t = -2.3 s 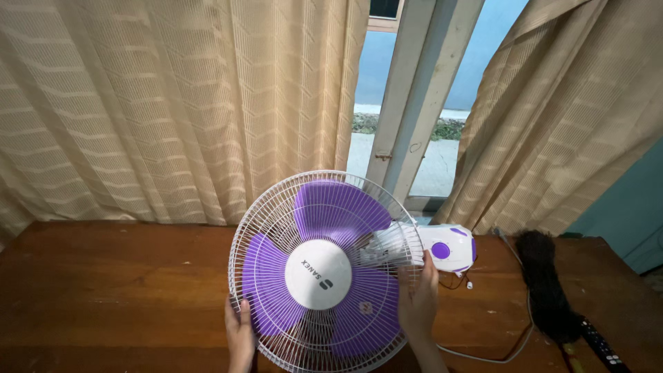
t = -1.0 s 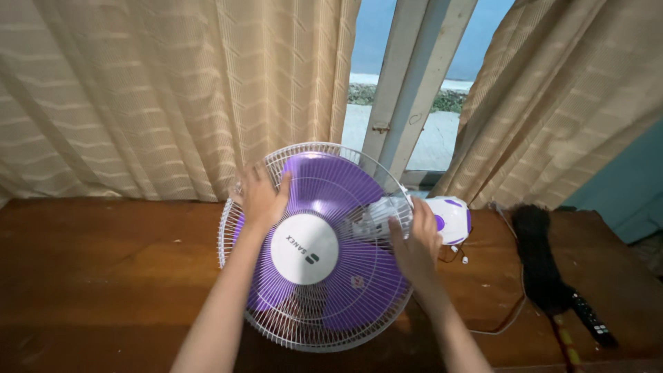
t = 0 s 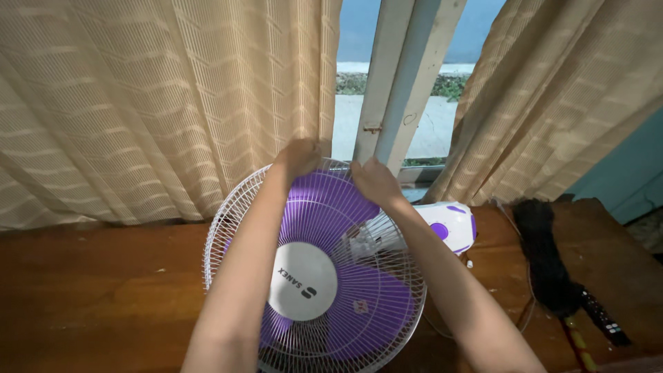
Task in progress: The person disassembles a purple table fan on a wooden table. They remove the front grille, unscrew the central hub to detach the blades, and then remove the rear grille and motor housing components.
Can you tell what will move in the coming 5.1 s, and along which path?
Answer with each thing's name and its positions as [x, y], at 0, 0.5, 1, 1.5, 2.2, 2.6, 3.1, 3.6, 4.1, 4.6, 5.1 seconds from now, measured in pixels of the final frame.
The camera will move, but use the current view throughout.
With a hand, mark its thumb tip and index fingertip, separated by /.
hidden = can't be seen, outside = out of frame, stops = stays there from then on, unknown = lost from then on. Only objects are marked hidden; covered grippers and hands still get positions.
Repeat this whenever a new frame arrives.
white plastic rim ring: [315, 269] [313, 268] [314, 269] [310, 266] [321, 270] [320, 272] [324, 279] [325, 262] [331, 253] [331, 252] [325, 254]
left hand: [317, 146]/[317, 148] [316, 148]/[317, 152] [304, 143]/[306, 156] [224, 180]/[227, 184] [227, 195]/[233, 207] [225, 197]/[228, 213] [207, 229]/[206, 236] [204, 304]/[222, 311] [207, 308]/[227, 299] [205, 318]/[217, 313] [208, 326]/[212, 324]
right hand: [355, 160]/[364, 174] [346, 159]/[358, 185] [351, 162]/[364, 172] [303, 152]/[310, 153] [238, 180]/[264, 163] [240, 180]/[260, 164] [244, 185]/[250, 166] [170, 276]/[181, 260] [187, 317]/[201, 298] [201, 302]/[202, 297] [182, 310]/[187, 296]

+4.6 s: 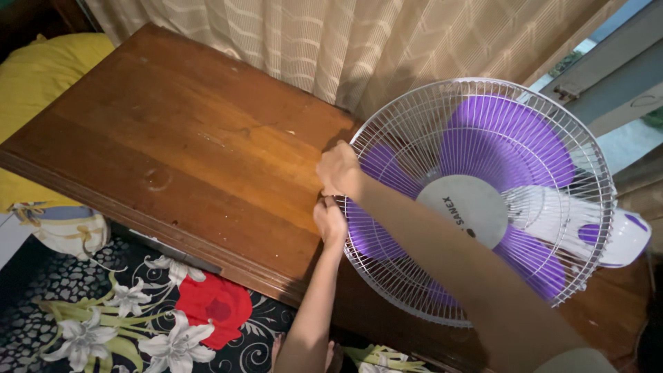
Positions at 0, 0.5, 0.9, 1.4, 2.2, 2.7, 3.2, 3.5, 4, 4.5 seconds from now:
white plastic rim ring: [479, 202] [488, 201] [497, 208] [460, 193] [476, 192] [487, 189] [464, 179] [456, 188] [470, 198] [469, 195]
left hand: [327, 196]/[334, 198] [338, 205]/[336, 205] [491, 219]/[488, 191] [601, 280]/[593, 269] [603, 280]/[589, 271] [542, 346]/[552, 334] [390, 286]/[399, 286] [393, 288]/[395, 283] [396, 281]/[403, 286] [396, 284]/[397, 288]
right hand: [330, 181]/[333, 178] [329, 181]/[338, 171] [540, 229]/[551, 228] [576, 288]/[549, 277] [591, 295]/[560, 301] [514, 323]/[524, 314] [462, 315]/[482, 303] [460, 313]/[470, 303] [467, 309]/[476, 296] [460, 311]/[471, 297]

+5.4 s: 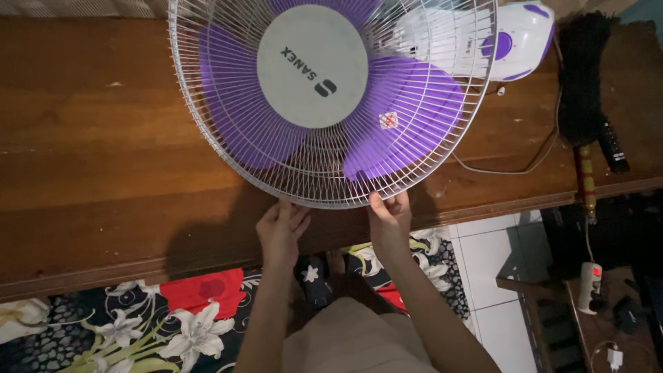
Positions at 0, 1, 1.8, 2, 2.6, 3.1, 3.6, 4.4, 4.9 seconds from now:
white plastic rim ring: [333, 60] [344, 53] [339, 64] [338, 65] [345, 68] [346, 69] [342, 64] [334, 56] [339, 74]
left hand: [281, 197]/[295, 198] outside outside outside outside outside outside outside outside
right hand: [372, 194]/[382, 173] outside outside outside outside outside outside outside outside

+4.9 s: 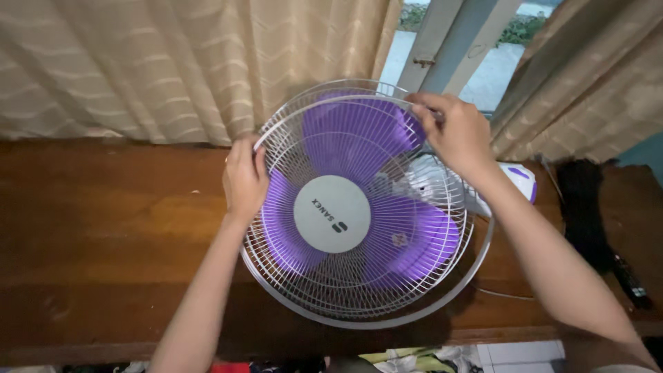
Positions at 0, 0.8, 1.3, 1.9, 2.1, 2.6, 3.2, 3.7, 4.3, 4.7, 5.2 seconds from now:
white plastic rim ring: [367, 210] [280, 238] outside [12, 238] [43, 256] [81, 255] [46, 262] stops
white wire front grille: [333, 213] [333, 213] [333, 213] [333, 213] [333, 213] [333, 213] [333, 213] [333, 213] [321, 210] [310, 215] [277, 213]
left hand: [261, 148]/[259, 139] [109, 246]/[135, 253] outside outside outside [0, 329]/outside [46, 286]/[1, 288] [250, 214]/[233, 208] [247, 204]/[241, 209] [235, 210]/[240, 206] [177, 205]/[186, 196]
right hand: [417, 109]/[411, 101] [356, 105]/[337, 121] [191, 72]/[170, 62] [136, 184]/[132, 175] [157, 218]/[160, 216] [194, 233]/[199, 232] [187, 243]/[188, 233] [363, 189]/[379, 177] [412, 190]/[439, 187] [400, 188]/[436, 188] [383, 184]/[410, 178]

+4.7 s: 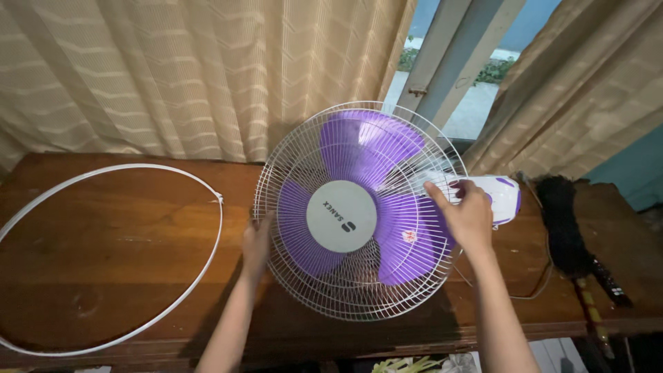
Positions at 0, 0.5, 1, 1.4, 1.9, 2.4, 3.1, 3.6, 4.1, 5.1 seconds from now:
white wire front grille: [342, 217] [319, 211] [185, 217] [136, 249] [126, 253] [131, 249] [129, 244] [117, 235] stops
left hand: [271, 213]/[272, 211] [223, 207]/[224, 201] outside/[64, 204] outside [2, 325]/outside [10, 325]/outside [4, 315]/outside [1, 286]/outside [239, 231]/[234, 214] [362, 214]/[350, 184]
right hand: [428, 187]/[456, 189] [422, 178]/[444, 173] [303, 231]/[318, 197] [248, 236]/[240, 230] [223, 227]/[218, 228] [223, 218]/[216, 220] [220, 221]/[201, 215] [220, 225]/[193, 208] [281, 226]/[285, 200] [362, 207]/[379, 180]

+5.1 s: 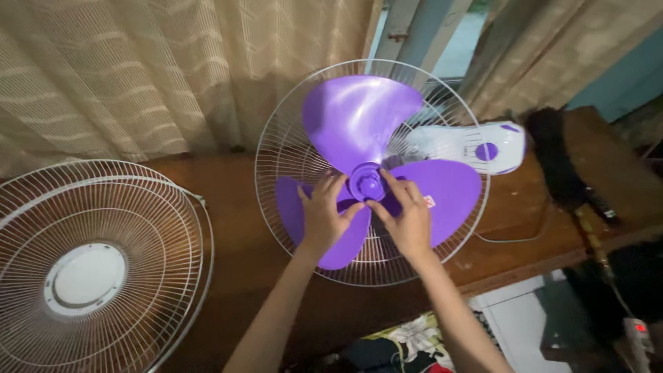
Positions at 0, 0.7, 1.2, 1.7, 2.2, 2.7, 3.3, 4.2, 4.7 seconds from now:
purple three-blade propeller: [369, 183] [367, 178] [362, 175] stops
left hand: [366, 204]/[346, 172] [364, 204]/[347, 173] [356, 201]/[354, 170] [348, 191]/[361, 162] [342, 189]/[361, 163] [342, 192]/[362, 165] [341, 189]/[361, 165] [338, 182]/[355, 166] [339, 180]/[356, 170]
right hand: [368, 203]/[383, 169] [365, 196]/[375, 172] [362, 195]/[377, 174] [363, 198]/[381, 179] [360, 199]/[369, 174] [361, 198]/[374, 179] [341, 193]/[374, 198] [350, 198]/[375, 192] [355, 196]/[375, 180]

